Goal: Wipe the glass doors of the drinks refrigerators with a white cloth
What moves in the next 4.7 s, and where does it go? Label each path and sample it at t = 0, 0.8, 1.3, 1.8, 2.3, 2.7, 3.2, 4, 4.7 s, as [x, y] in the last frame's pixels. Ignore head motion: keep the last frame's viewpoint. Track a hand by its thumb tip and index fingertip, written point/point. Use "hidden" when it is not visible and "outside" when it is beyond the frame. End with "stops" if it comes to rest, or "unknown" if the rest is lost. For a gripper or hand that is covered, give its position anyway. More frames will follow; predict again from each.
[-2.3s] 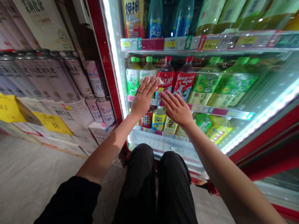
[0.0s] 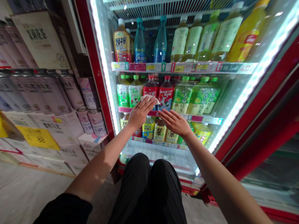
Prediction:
white cloth: [152, 100] [158, 93] [160, 93] [160, 92] [167, 92] [165, 94] [169, 97] [179, 95] [180, 98]
left hand: [146, 110]/[157, 100] [153, 104]/[162, 91] [153, 104]/[164, 92] [155, 104]/[164, 91] [160, 103]/[171, 91] [158, 105]/[170, 94] [161, 108]/[176, 96] [170, 107]/[186, 94] [171, 110]/[187, 98]
right hand: [166, 123]/[159, 115] [166, 123]/[160, 115] [175, 120]/[172, 110] [175, 120]/[173, 111] [176, 120]/[173, 112] [177, 122]/[175, 115] [182, 123]/[178, 116] [183, 125]/[181, 118] [185, 125]/[182, 119]

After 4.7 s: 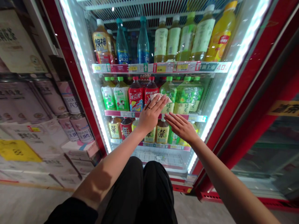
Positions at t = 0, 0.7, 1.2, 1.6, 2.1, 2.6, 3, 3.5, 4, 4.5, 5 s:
white cloth: [162, 99] [162, 97] [167, 101] [172, 102] [176, 103] [179, 102] [187, 100] [196, 99] [206, 101] [214, 99] [224, 100]
left hand: [156, 111]/[169, 98] [155, 108]/[168, 96] [160, 111]/[173, 100] [165, 113]/[180, 102] [169, 114]/[184, 103] [172, 114]/[188, 103] [179, 111]/[195, 100] [187, 111]/[203, 99] [194, 111]/[214, 100] [203, 110]/[220, 101] [213, 110]/[230, 102]
right hand: [171, 125]/[166, 119] [174, 126]/[170, 119] [175, 126]/[170, 119] [183, 126]/[179, 119] [182, 126]/[179, 119] [184, 126]/[179, 119] [190, 127]/[187, 118] [194, 129]/[191, 120] [204, 130]/[202, 120] [209, 132]/[209, 121] [214, 133]/[213, 122]

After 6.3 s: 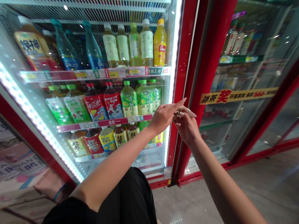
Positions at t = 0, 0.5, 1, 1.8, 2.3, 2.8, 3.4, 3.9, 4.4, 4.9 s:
white cloth: [180, 113] [170, 116] [182, 108] [176, 110] [170, 107] [169, 106] [158, 108] [156, 110] [150, 108] [151, 108]
left hand: [171, 112]/[187, 98] [164, 114]/[168, 112] [155, 127]/[164, 116] [136, 127]/[139, 115] [136, 127]/[139, 116] [137, 126]/[140, 116] [137, 127]/[140, 116] [137, 127]/[139, 116] [136, 128]/[139, 116] [129, 128]/[135, 116]
right hand: [180, 111]/[177, 107] [171, 116]/[170, 108] [182, 110]/[189, 101] [177, 113]/[178, 102] [171, 113]/[169, 102] [169, 113]/[167, 102] [159, 116]/[155, 104] [157, 117]/[152, 105] [153, 116]/[146, 106] [147, 114]/[146, 102]

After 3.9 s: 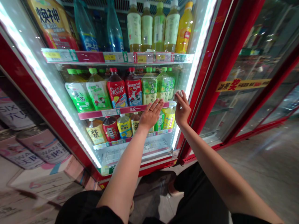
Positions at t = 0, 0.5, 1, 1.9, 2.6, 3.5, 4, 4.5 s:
white cloth: [178, 96] [175, 94] [176, 94] [168, 99] [166, 96] [161, 98] [156, 99] [155, 99]
left hand: [158, 113]/[164, 102] [157, 114]/[164, 102] [153, 114]/[161, 101] [142, 120]/[147, 107] [137, 120]/[140, 106] [136, 123]/[138, 108] [134, 123]/[138, 108] [133, 124]/[138, 109]
right hand: [179, 102]/[175, 92] [176, 102]/[170, 92] [171, 100]/[172, 88] [170, 103]/[166, 95] [169, 98]/[166, 92] [161, 100]/[160, 95] [158, 101]/[156, 96] [157, 101]/[154, 96]

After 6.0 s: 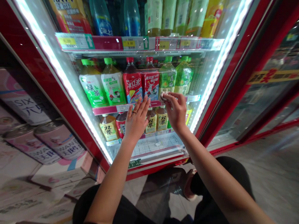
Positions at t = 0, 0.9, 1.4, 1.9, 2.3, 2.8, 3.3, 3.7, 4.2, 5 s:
white cloth: [164, 97] [160, 95] [154, 95] [149, 100] [146, 96] [149, 92] [148, 95] [133, 101] [127, 98] [128, 98]
left hand: [145, 117]/[149, 99] [143, 118]/[147, 100] [138, 123]/[140, 105] [134, 124]/[134, 108] [134, 125]/[134, 108] [133, 124]/[134, 108] [133, 124]/[134, 108] [128, 120]/[128, 107] [127, 113]/[134, 102] [126, 107]/[133, 97]
right hand: [167, 100]/[161, 95] [164, 99]/[158, 94] [160, 100]/[153, 95] [152, 102]/[144, 98] [149, 99]/[141, 95] [155, 97]/[145, 91] [153, 100]/[145, 97] [140, 107]/[131, 101] [130, 105]/[130, 100] [140, 116]/[135, 109]

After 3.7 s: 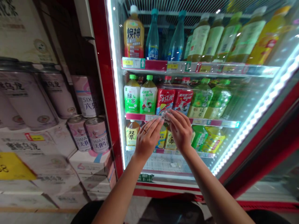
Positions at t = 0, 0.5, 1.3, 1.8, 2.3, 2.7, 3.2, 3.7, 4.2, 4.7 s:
white cloth: [165, 114] [161, 110] [163, 111] [165, 109] [160, 106] [164, 109] [155, 107] [159, 111] [162, 107] [161, 107]
left hand: [157, 130]/[164, 119] [157, 123]/[165, 115] [158, 118]/[169, 110] [161, 119]/[173, 110] [157, 117]/[168, 108] [159, 119]/[172, 111] [152, 118]/[163, 108] [153, 122]/[168, 114] [157, 118]/[170, 107] [157, 117]/[169, 107]
right hand: [171, 120]/[164, 113] [163, 117]/[164, 112] [167, 129]/[166, 121] stops

